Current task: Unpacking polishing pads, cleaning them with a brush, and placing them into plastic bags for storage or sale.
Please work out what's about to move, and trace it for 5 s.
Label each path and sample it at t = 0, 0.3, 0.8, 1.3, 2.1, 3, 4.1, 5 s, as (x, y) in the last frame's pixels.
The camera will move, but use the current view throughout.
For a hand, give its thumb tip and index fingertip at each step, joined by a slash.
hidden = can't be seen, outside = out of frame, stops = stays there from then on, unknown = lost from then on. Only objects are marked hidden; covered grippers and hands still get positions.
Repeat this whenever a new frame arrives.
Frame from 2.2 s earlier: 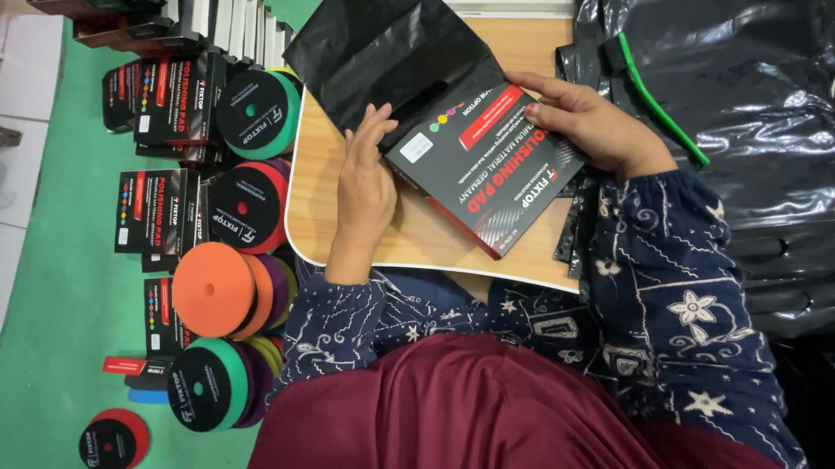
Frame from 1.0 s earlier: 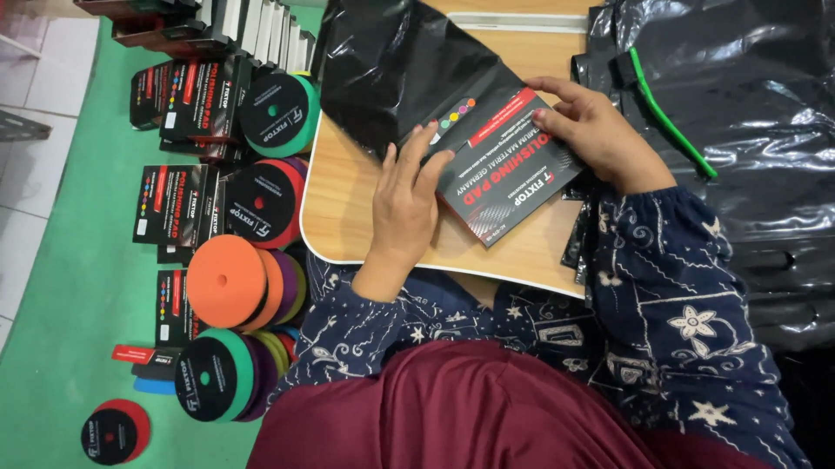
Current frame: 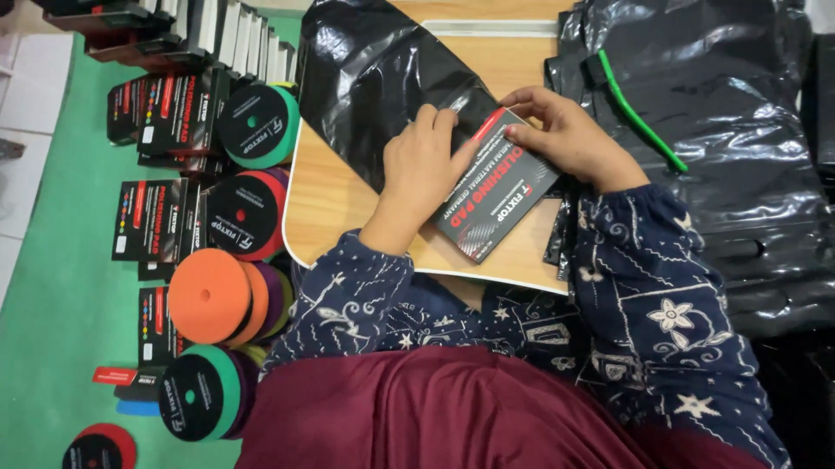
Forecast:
black and red polishing pad box: (485, 180) (491, 177) (490, 184) (491, 183) (470, 169) (463, 163) (456, 160) (426, 141)
black plastic bag with cut-out handle: (385, 89) (398, 85) (402, 89) (407, 91) (399, 95) (400, 103) (389, 111) (391, 128)
left hand: (475, 140)/(449, 126) (477, 134)/(451, 123) (470, 123)/(459, 137) (475, 139)/(460, 143) (394, 190)/(376, 168) (393, 192)/(386, 193) (396, 197)/(390, 195) (435, 216)/(406, 182)
right hand: (506, 132)/(502, 108) (511, 126)/(505, 104) (510, 131)/(510, 90) (508, 133)/(491, 104) (506, 119)/(499, 96) (507, 114)/(508, 98) (507, 156)/(498, 86) (510, 121)/(512, 125)

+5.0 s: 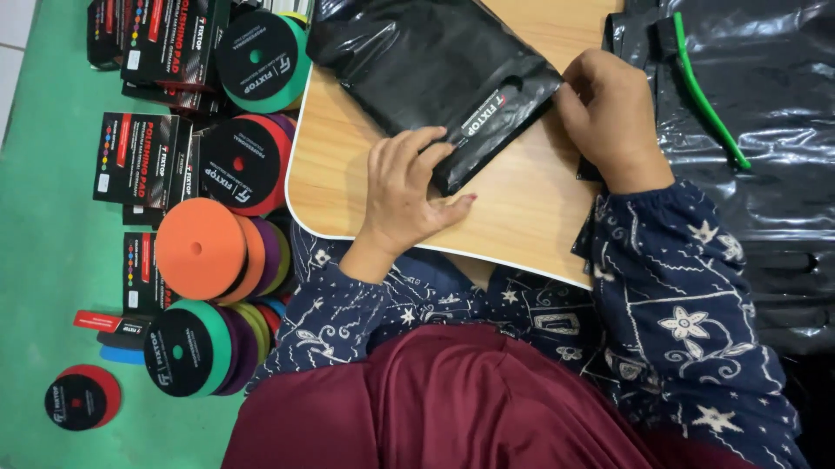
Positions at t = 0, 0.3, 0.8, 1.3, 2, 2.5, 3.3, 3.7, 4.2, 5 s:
black plastic bag with cut-out handle: (433, 81) (438, 70) (438, 64) (430, 69) (438, 86) (472, 112) (461, 98) (461, 76) (460, 56) (451, 46)
left hand: (476, 191)/(447, 149) (506, 151)/(503, 87) (495, 138)/(506, 94) (504, 142)/(513, 91) (562, 194)/(578, 144) (520, 175)/(517, 113) (426, 36)/outside (431, 34)/outside (432, 48)/outside (422, 33)/outside
right hand: (569, 88)/(571, 92) (569, 87)/(571, 92) (494, 163)/(509, 159) (481, 160)/(495, 144) (481, 176)/(474, 137) (469, 187)/(460, 140) (528, 236)/(509, 220) (512, 56)/outside (523, 56)/outside (531, 38)/outside

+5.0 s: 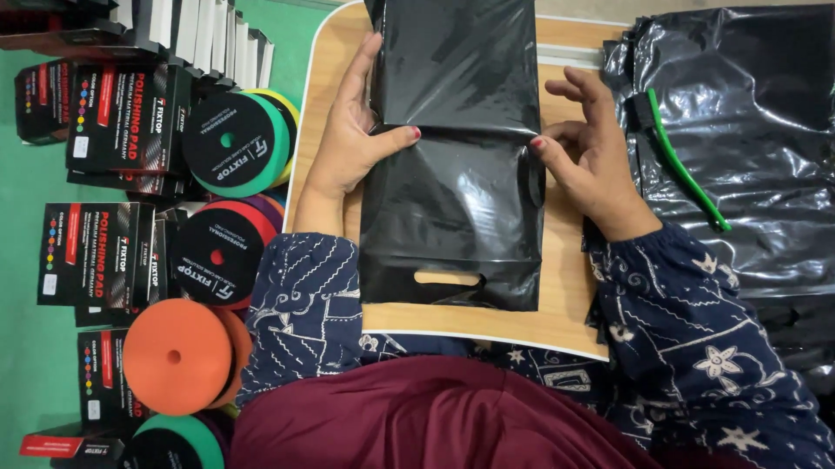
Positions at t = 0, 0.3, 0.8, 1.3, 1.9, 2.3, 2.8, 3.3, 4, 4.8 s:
black plastic bag with cut-out handle: (454, 146) (455, 144) (460, 143) (486, 140) (487, 129) (476, 124) (483, 121) (503, 101) (502, 93) (513, 94)
left hand: (420, 131)/(376, 41) (415, 122)/(370, 36) (422, 126)/(380, 37) (430, 129)/(386, 40) (418, 120)/(388, 56) (406, 120)/(386, 70) (391, 124)/(345, 80) (422, 120)/(408, 83) (431, 137)/(422, 106) (452, 149)/(502, 117)
right hand: (537, 139)/(568, 72) (537, 142)/(563, 75) (543, 135)/(568, 66) (553, 121)/(571, 62) (556, 115)/(580, 55) (536, 139)/(585, 51) (578, 120)/(586, 83) (554, 125)/(580, 80) (535, 138)/(548, 110) (553, 121)/(566, 89)

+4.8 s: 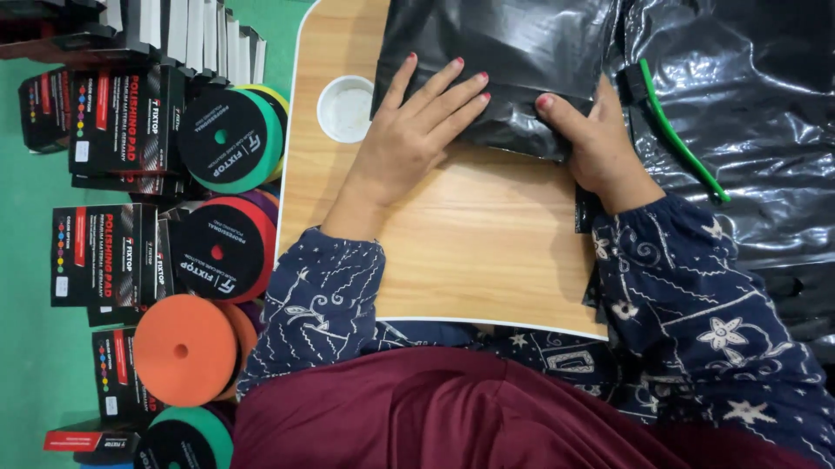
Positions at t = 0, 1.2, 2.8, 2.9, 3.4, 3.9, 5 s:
black plastic bag with cut-out handle: (498, 72) (764, 160) hidden hidden hidden hidden hidden
black and red polishing pad box: (89, 442) (89, 442) (89, 442) (89, 442) (89, 442) (48, 442) outside
pair of black and blue polishing pads: (104, 461) (104, 461) (104, 461) (104, 461) (104, 461) outside hidden
left hand: (442, 132)/(488, 95) (653, 153)/(641, 105) (737, 431)/(782, 375) (671, 411)/(706, 358) (323, 370)/(319, 323) (24, 435)/outside outside
right hand: (541, 96)/(553, 63) outside (755, 388)/(753, 318) (665, 373)/(638, 314) (288, 356)/(234, 323) (54, 452)/outside outside

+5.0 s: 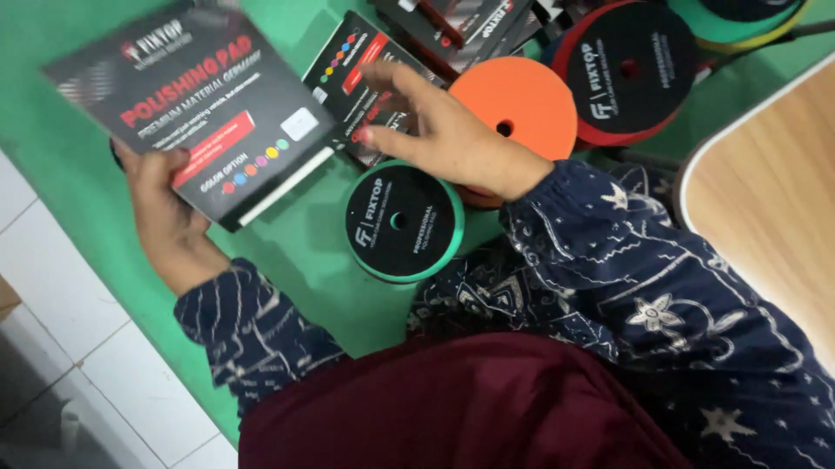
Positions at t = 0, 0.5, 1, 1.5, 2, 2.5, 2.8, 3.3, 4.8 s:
black and red polishing pad box: (196, 111) (641, 79) (677, 55) outside outside outside outside outside outside
left hand: (180, 158)/(135, 98) (598, 94)/(597, 61) (705, 79)/outside outside outside outside outside outside outside
right hand: (367, 137)/(361, 70) (762, 33)/(752, 22) outside outside outside outside outside outside outside

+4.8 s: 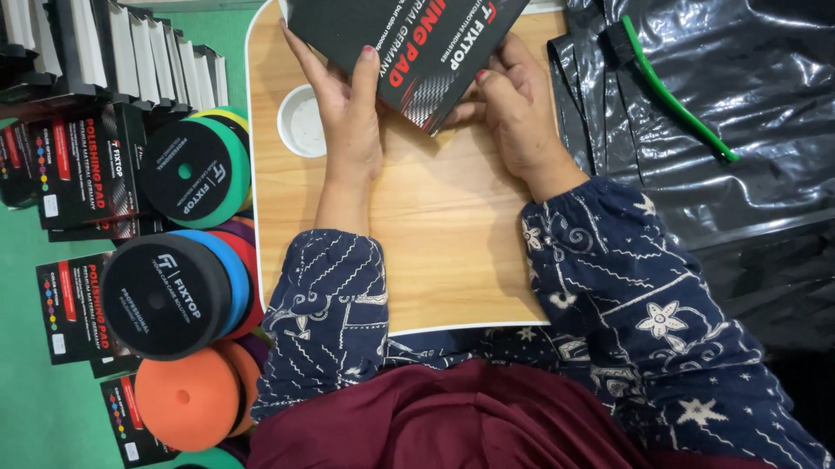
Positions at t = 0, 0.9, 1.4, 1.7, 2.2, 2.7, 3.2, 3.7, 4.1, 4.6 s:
black and red polishing pad box: (404, 36) (407, 43) (407, 45) (407, 46) (405, 47) (403, 50) (398, 48) (399, 32) (426, 30) (422, 27)
left hand: (368, 53)/(283, 22) (366, 51)/(281, 19) (366, 54)/(277, 19) (366, 54)/(275, 16) (362, 58)/(269, 21) (361, 57)/(265, 19) (349, 58)/(257, 25) (356, 67)/(289, 34) (415, 101)/(352, 88) (434, 95)/(407, 82)
right hand: (477, 75)/(467, 36) (497, 55)/(488, 32) (496, 60)/(484, 30) (496, 64)/(480, 34) (497, 61)/(492, 25) (491, 58)/(489, 36) (495, 90)/(471, 36) (489, 84)/(489, 23) (484, 61)/(495, 6) (583, 92)/outside

